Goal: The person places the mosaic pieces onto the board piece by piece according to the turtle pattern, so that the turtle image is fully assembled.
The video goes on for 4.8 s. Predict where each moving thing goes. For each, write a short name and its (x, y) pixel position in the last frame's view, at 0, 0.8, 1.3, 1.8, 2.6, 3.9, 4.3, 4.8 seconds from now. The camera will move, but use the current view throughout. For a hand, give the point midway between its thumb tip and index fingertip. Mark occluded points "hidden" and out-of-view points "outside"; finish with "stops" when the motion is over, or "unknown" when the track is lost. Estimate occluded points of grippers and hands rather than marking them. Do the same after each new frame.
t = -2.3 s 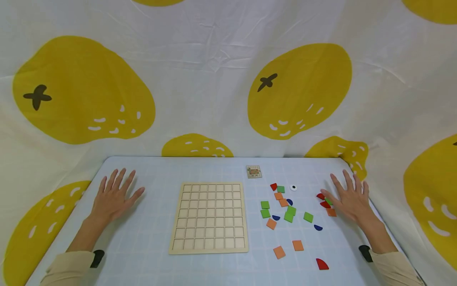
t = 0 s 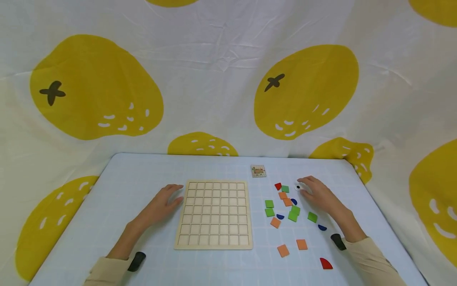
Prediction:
white round eye piece: (298, 188) (298, 189) (299, 188) (298, 188) (287, 180) (238, 183) (222, 186) (208, 189)
right hand: (299, 188) (296, 192) (297, 191) (297, 189) (286, 181) (239, 181) (223, 185) (207, 188)

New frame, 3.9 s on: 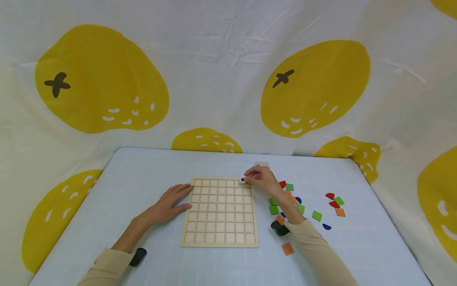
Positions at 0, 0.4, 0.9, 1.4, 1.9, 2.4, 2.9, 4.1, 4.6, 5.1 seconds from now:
white round eye piece: (243, 180) (227, 183) (212, 186) (201, 189) (197, 190) stops
right hand: (244, 179) (228, 182) (212, 185) (200, 188) (195, 189) (199, 188) (211, 188) (260, 191) (271, 201) (270, 203)

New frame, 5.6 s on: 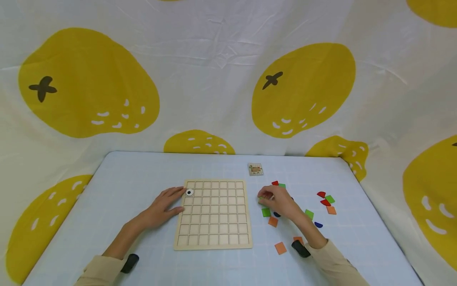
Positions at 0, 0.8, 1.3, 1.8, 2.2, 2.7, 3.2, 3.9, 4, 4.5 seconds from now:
green square tile: (262, 199) (237, 190) (218, 191) (202, 195) (191, 199) stops
right hand: (259, 202) (235, 189) (217, 190) (201, 194) (191, 198) (187, 200) (190, 199) (212, 193) (215, 192) (236, 187)

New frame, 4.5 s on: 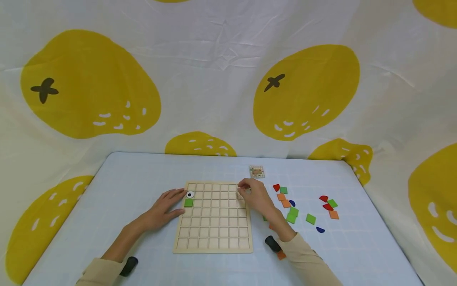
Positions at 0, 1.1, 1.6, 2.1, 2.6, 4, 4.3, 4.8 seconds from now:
red quarter-circle tile: (276, 188) (276, 187) (275, 187) (267, 186) (252, 184) (207, 187) (201, 190) (198, 194)
right hand: (237, 190) (275, 190) (274, 190) (266, 188) (250, 186) (204, 190) (197, 192) (195, 194)

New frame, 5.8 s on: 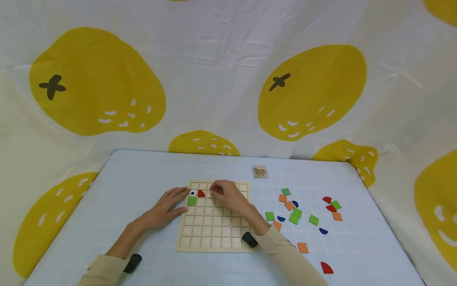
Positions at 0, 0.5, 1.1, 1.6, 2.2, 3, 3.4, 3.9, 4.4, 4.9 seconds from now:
green square tile: (269, 216) (269, 216) (269, 216) (269, 216) (270, 217) (254, 207) (242, 203) (227, 201) (213, 199) (204, 199)
right hand: (209, 194) (227, 194) (248, 199) (264, 212) (269, 218) (251, 207) (241, 203) (226, 201) (211, 199) (203, 198)

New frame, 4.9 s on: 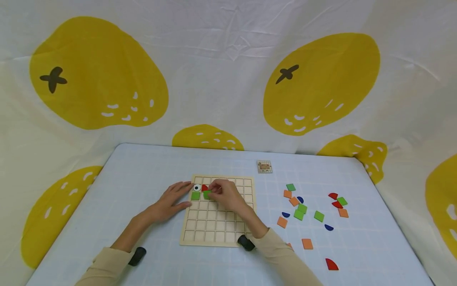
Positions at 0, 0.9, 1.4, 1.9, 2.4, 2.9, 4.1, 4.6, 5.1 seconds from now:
green square tile: (302, 209) (302, 209) (302, 209) (302, 209) (302, 209) (302, 209) (303, 209) (299, 207) (285, 200)
right hand: (206, 194) (205, 196) (209, 195) (224, 198) (244, 197) (265, 198) (300, 210) (296, 208) (285, 201)

